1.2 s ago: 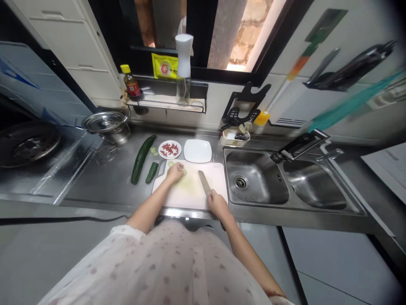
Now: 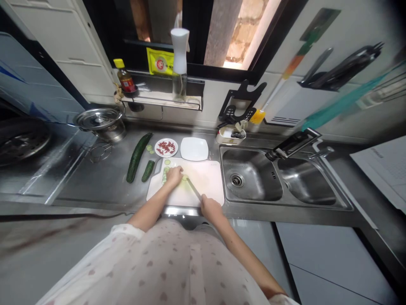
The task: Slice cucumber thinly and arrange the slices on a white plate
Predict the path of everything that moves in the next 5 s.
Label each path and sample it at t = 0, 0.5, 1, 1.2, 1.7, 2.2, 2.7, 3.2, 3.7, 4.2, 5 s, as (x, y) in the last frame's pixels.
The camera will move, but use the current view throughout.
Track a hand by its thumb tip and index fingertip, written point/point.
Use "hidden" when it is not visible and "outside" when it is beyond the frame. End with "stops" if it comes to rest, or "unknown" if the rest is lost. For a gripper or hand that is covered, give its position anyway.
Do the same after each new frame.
kitchen cleaver: (195, 190) (194, 190) (192, 187) (193, 187) (193, 188) (194, 189) (193, 187) (194, 189) (196, 191) (200, 192) (203, 189)
thin cucumber slice: (185, 178) (185, 178) (184, 177) (184, 177) (184, 178) (184, 178) (184, 178) (185, 178) (185, 178) (186, 177) (170, 183)
left hand: (181, 174)/(182, 171) (180, 174)/(182, 171) (182, 174)/(182, 170) (182, 174)/(182, 170) (181, 174)/(182, 170) (181, 174)/(182, 170) (181, 174)/(181, 170) (181, 175)/(183, 173) (182, 176)/(183, 176) (183, 176)/(183, 175) (169, 182)/(168, 181)

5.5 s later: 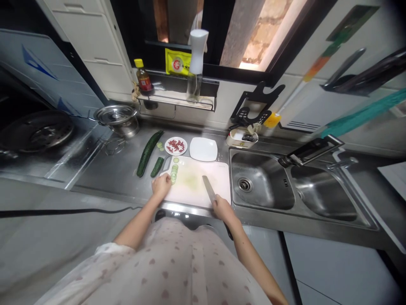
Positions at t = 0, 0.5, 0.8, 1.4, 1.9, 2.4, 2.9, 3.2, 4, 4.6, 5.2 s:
kitchen cleaver: (210, 190) (210, 189) (210, 189) (212, 189) (209, 188) (203, 190) (203, 190) (201, 189) (201, 188) stops
thin cucumber slice: (176, 160) (176, 160) (176, 160) (176, 159) (193, 176) stops
left hand: (169, 180)/(170, 179) (175, 167)/(174, 164) (177, 160)/(175, 160) (176, 160)/(175, 159) (190, 172)/(191, 171) stops

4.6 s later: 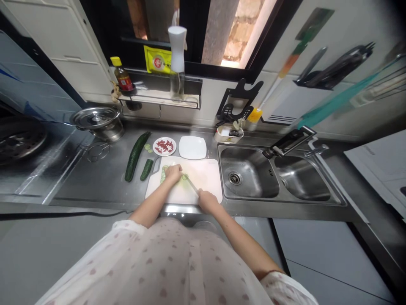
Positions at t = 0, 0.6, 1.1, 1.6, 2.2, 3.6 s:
kitchen cleaver: (193, 186) (193, 183) (193, 184) (194, 187) (196, 190) (216, 179)
thin cucumber slice: (184, 177) (184, 177) (183, 177) (185, 177) (185, 177) (165, 175)
left hand: (182, 173)/(180, 171) (182, 173)/(180, 171) (183, 173)/(180, 171) (183, 175)/(183, 173) (184, 175)/(184, 176) (166, 176)/(166, 171)
right hand: (201, 198)/(199, 196) (203, 195)/(200, 192) (202, 196)/(199, 193) (202, 199)/(200, 197) (205, 202)/(203, 201) (216, 182)/(221, 180)

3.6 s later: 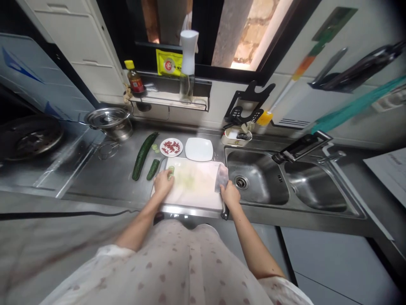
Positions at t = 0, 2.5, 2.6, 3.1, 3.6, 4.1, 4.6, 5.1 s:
square white plate: (199, 149) (194, 177) stops
thin cucumber slice: (171, 175) (169, 183) (169, 183) (169, 183) (169, 186) (169, 185) (180, 185) (188, 183)
left hand: (172, 176)/(172, 172) (178, 188)/(177, 189) (178, 189)/(176, 191) (177, 190)/(177, 190) (168, 187)/(165, 186) (167, 186)/(166, 185) (179, 183)/(176, 181) (185, 180)/(183, 179)
right hand: (222, 185)/(228, 184) (208, 191)/(211, 189) (207, 193)/(210, 191) (207, 195)/(209, 192) (208, 194)/(208, 194) (213, 191)/(212, 190) (194, 185)/(191, 183) (193, 180)/(191, 183)

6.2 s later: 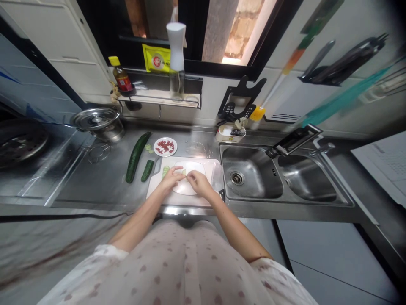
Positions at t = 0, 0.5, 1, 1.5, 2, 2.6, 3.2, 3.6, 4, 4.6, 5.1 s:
thin cucumber slice: (186, 176) (188, 171) (187, 172) (186, 171) (187, 168) stops
right hand: (188, 176)/(187, 179) (190, 175)/(189, 177) (190, 174)/(189, 176) (189, 177)/(189, 177) (190, 174)/(189, 172) (190, 171)/(189, 169) (190, 171)/(189, 170) (189, 171)/(189, 170) (190, 176)/(190, 174) (194, 185)/(192, 185) (195, 185)/(193, 184)

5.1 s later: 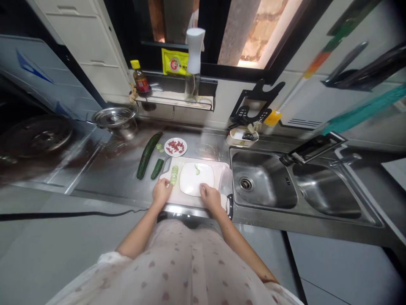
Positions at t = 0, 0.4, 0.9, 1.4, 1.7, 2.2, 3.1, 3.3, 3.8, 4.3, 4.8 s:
thin cucumber slice: (173, 183) (173, 182) (184, 180) (186, 180) (189, 181) (193, 180) (198, 174) stops
left hand: (171, 184)/(169, 183) (172, 181)/(171, 182) (184, 180)/(181, 179) (186, 176)/(186, 178) (188, 175)/(191, 181) (192, 179)/(192, 172) (194, 176)/(192, 174) (194, 176)/(192, 174) (193, 169)/(193, 169) stops
right hand: (203, 187)/(201, 186) (201, 187)/(199, 185) (193, 180)/(191, 174) (191, 178)/(191, 180) (194, 177)/(194, 179) (195, 178)/(195, 180) (200, 175)/(199, 176) (201, 174)/(200, 176) (202, 168)/(201, 169) stops

